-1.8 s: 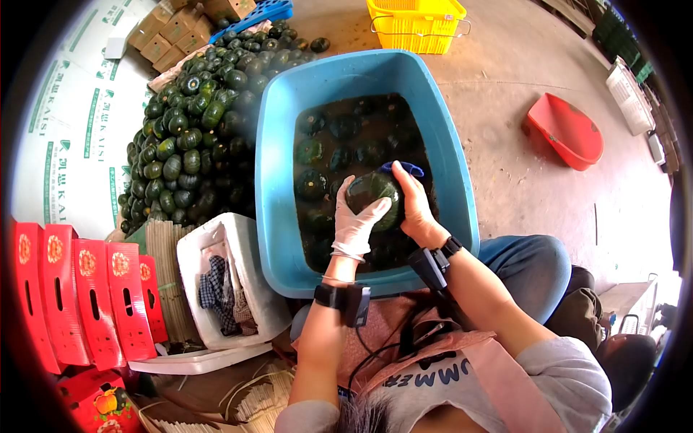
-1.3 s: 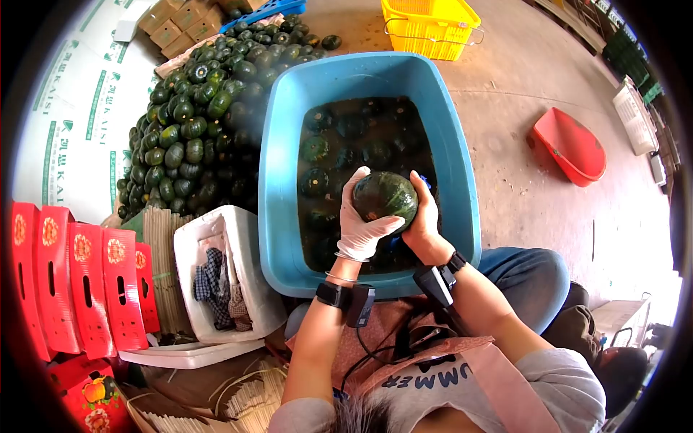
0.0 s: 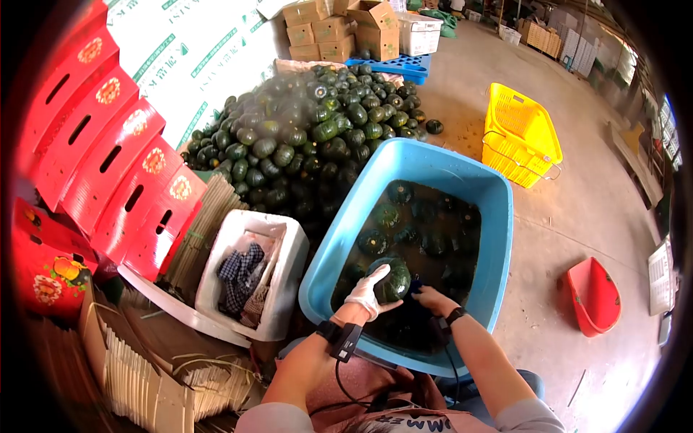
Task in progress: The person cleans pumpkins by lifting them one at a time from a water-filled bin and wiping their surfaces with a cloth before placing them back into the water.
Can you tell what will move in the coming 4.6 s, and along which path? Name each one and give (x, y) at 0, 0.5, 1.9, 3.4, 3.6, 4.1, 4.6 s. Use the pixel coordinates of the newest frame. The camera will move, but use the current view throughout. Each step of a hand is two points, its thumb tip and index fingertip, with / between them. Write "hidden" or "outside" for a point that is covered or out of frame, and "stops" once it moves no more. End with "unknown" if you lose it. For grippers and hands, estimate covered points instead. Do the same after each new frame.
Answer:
blue cloth: (416, 286) hidden (421, 262) (429, 263) (409, 265) (441, 269) (419, 269)
dark green pumpkin: (389, 279) (311, 80) hidden hidden hidden hidden hidden
dark green ribbed pumpkin: hidden hidden (414, 282) (410, 265) (400, 265) (416, 268) (404, 273)
left hand: (387, 264)/(387, 264) (359, 203)/(366, 180) (413, 260)/(412, 258) (402, 247)/(407, 251) (400, 245)/(412, 247) (393, 246)/(421, 247) (397, 249)/(416, 250)
right hand: (410, 291)/(414, 286) (410, 290)/(418, 288) (424, 253)/(409, 261) (414, 273)/(420, 265) (401, 279)/(414, 257) (439, 237)/(424, 239) (408, 278)/(415, 256)

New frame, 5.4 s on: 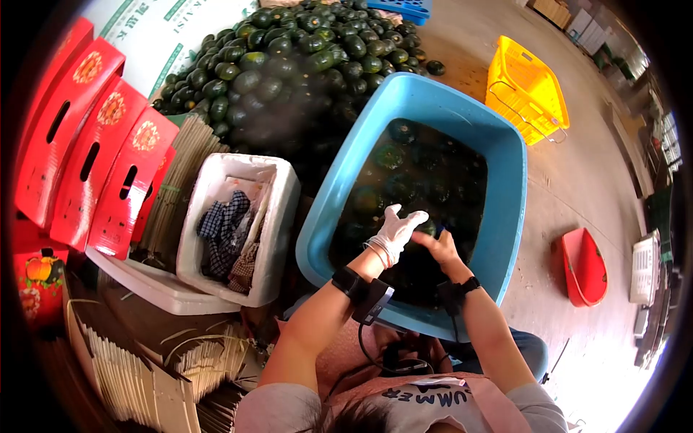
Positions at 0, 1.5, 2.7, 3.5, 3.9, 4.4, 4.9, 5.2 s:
blue cloth: (443, 231) (415, 246) (421, 198) (475, 213) (452, 270) (439, 277) (429, 283) (441, 240)
green striped pumpkin: hidden (411, 189) (406, 216) (431, 224) (426, 223) (448, 240) (430, 239) (324, 113)
left hand: (416, 209)/(412, 203) (404, 202)/(394, 192) (408, 196)/(426, 199) (449, 215)/(440, 195) (449, 214)/(437, 196) (458, 251)/(436, 199) (449, 250)/(444, 211) (348, 117)/(362, 126)
right hand: (413, 235)/(421, 228) (417, 243)/(421, 244) (421, 210)/(415, 212) (474, 214)/(464, 205) (472, 206)/(447, 208) (486, 212)/(453, 221) (455, 231)/(439, 238) (433, 221)/(434, 225)

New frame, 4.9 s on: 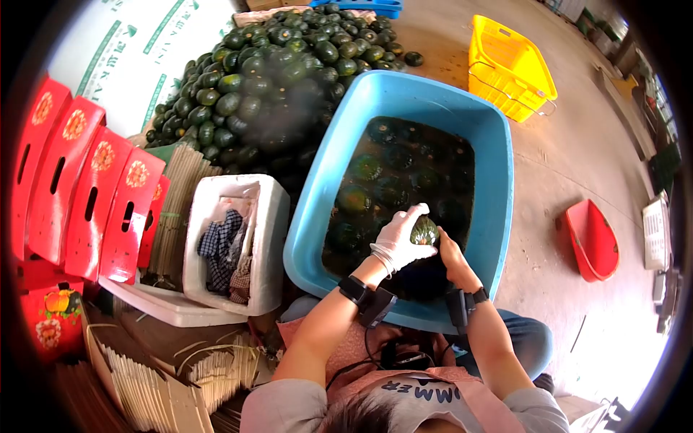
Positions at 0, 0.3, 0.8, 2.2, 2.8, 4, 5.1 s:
blue cloth: (420, 277) (429, 233) (413, 222) (414, 244) (406, 181) (405, 209) (422, 214)
green striped pumpkin: (419, 233) (300, 124) (244, 131) hidden hidden hidden hidden
yellow-green pumpkin: (354, 199) (354, 199) (359, 201) (400, 219) (395, 219) (381, 210) (389, 209)
left hand: (431, 243)/(421, 204) (307, 129)/(326, 134) (365, 186)/(344, 201) (374, 186)/(402, 188) (374, 183)/(399, 185) (364, 179)/(382, 182) (362, 175)/(394, 180)
right hand: (440, 222)/(426, 230) (417, 215)/(421, 218) (403, 211)/(412, 222) (415, 182)/(400, 190) (414, 172)/(400, 185) (379, 237)/(399, 199) (425, 225)/(426, 193)

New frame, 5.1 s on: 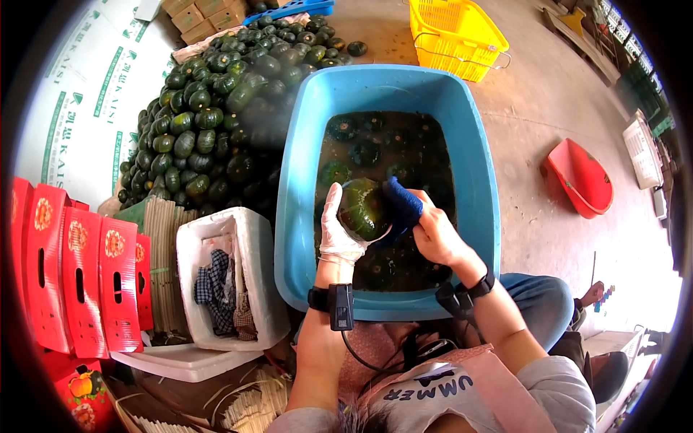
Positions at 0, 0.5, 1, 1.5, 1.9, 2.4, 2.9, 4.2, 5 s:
blue cloth: (401, 206) (394, 209) (391, 222) (369, 236) (353, 213) (382, 198) (402, 202) (385, 195) (398, 191)
yellow-green pumpkin: (365, 210) (371, 216) (373, 219) (336, 198) (343, 210) (369, 203) (380, 202) (390, 212) (397, 211)
left hand: (328, 183)/(363, 178) (349, 191)/(366, 185) (349, 191)/(366, 185) (285, 184)/(320, 169) (304, 180)/(324, 176) (340, 188)/(346, 173) (382, 198)/(369, 175) (412, 214)/(374, 177) (412, 218)/(376, 189)
right hand: (407, 216)/(398, 183) (402, 209)/(386, 201) (400, 214)/(390, 213) (374, 241)/(370, 231) (348, 222)/(338, 193) (357, 182)/(350, 178) (401, 167)/(381, 173) (392, 198)/(400, 184) (407, 189)/(395, 194)

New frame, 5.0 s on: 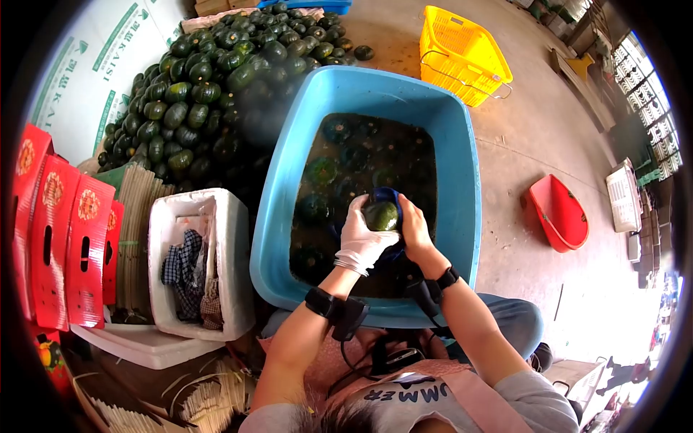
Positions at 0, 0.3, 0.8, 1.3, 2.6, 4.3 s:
blue cloth: (388, 198) (396, 237) (367, 244) (353, 244) (388, 223) (394, 219)
yellow-green pumpkin: (380, 218) (382, 210) (341, 183) (203, 142) hidden hidden
glossy dark green pumpkin: (314, 207) (314, 207) (314, 207) (314, 207) (368, 219) (372, 215)
left hand: (400, 226)/(367, 192) (386, 209)/(367, 195) (323, 165)/(322, 161) (336, 209)/(315, 192) (350, 194)/(368, 188) (356, 196)/(363, 182)
right hand: (398, 197)/(384, 200) (417, 201)/(380, 196) (380, 231)/(380, 224) (369, 239)/(375, 232) (382, 190)/(364, 192) (385, 172)/(368, 175)

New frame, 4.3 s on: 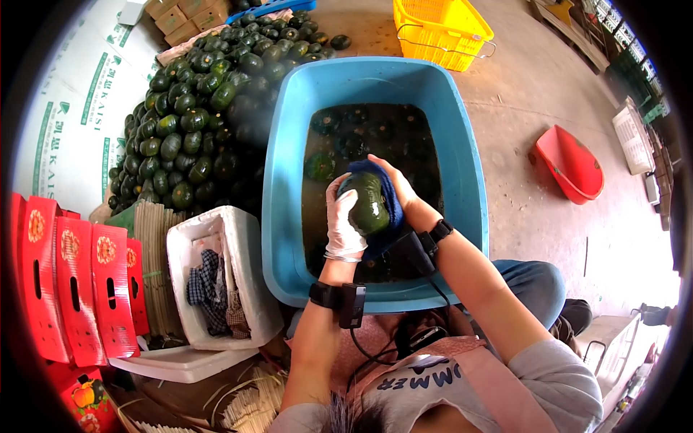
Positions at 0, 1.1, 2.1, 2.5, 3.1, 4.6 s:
blue cloth: (390, 202) (375, 210) (387, 255) (399, 202) (349, 192) (386, 247)
glossy dark green pumpkin: (366, 204) (354, 199) (377, 207) (206, 132) hidden hidden
small green pumpkin: hidden hidden hidden (320, 207) (344, 198) (383, 208)
left hand: (343, 189)/(350, 172) (338, 179)/(344, 165) (382, 219)/(352, 188) (306, 161)/(300, 160) (336, 184)/(347, 188) (394, 213)/(368, 176)
right hand: (371, 157)/(355, 165) (350, 151)/(345, 162) (389, 187)/(365, 212) (392, 201)/(401, 181) (344, 210)/(352, 191) (391, 161)/(360, 188)

